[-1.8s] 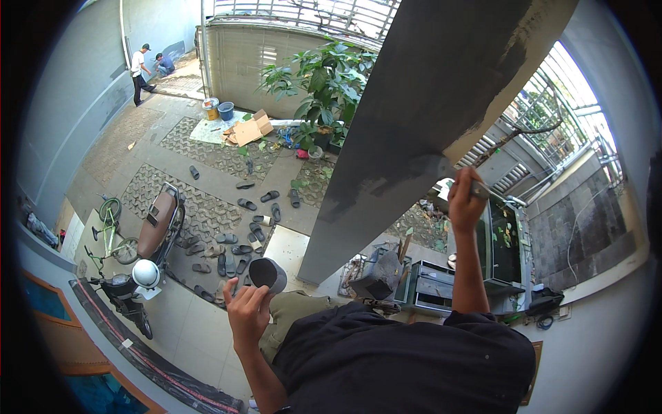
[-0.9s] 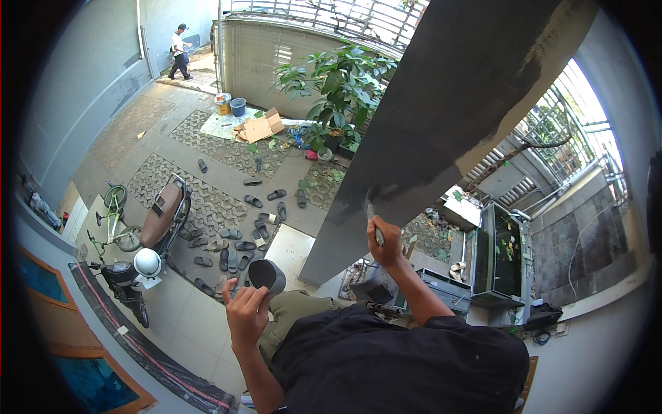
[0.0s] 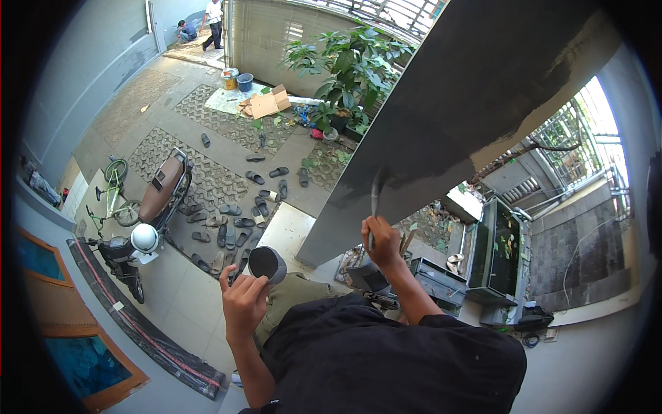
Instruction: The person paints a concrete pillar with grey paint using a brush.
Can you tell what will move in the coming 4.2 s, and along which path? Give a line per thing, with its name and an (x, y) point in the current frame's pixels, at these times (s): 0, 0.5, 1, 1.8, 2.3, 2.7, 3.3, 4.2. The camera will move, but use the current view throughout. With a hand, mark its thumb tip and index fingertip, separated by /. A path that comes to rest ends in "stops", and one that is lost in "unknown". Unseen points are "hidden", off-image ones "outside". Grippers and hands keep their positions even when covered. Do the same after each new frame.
grey paint brush: (374, 205) (492, 182) (374, 203) (521, 137) (400, 169) (542, 133) (410, 180) (360, 206)
right hand: (368, 220)/(371, 225) (498, 184)/(483, 195) (369, 216)/(374, 220) (496, 161)/(498, 161) (398, 180)/(402, 184) (523, 139)/(525, 142) (412, 177)/(412, 188) (354, 223)/(358, 226)

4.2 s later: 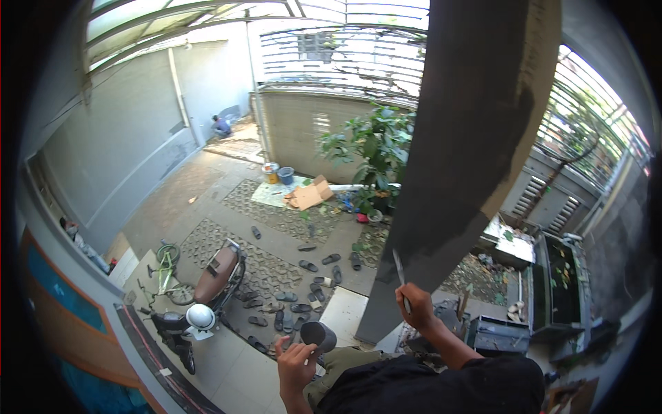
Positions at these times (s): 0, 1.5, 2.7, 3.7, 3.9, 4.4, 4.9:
grey paint brush: (401, 277) (375, 325) (305, 345) (315, 356) (315, 355) (318, 343) (365, 270)
grey paint cup: (318, 337) (288, 363) (277, 373) (304, 365) (305, 362) (301, 359) (297, 300)
left hand: (319, 352)/(316, 349) (300, 377)/(294, 372) (290, 386)/(284, 383) (310, 381)/(311, 379) (311, 381)/(313, 376) (311, 376)/(310, 371) (307, 318)/(302, 314)
right hand: (398, 293)/(402, 294) (382, 327)/(381, 327) (334, 335)/(318, 328) (332, 350)/(326, 345) (330, 349)/(333, 343) (339, 332)/(332, 328) (401, 262)/(393, 266)

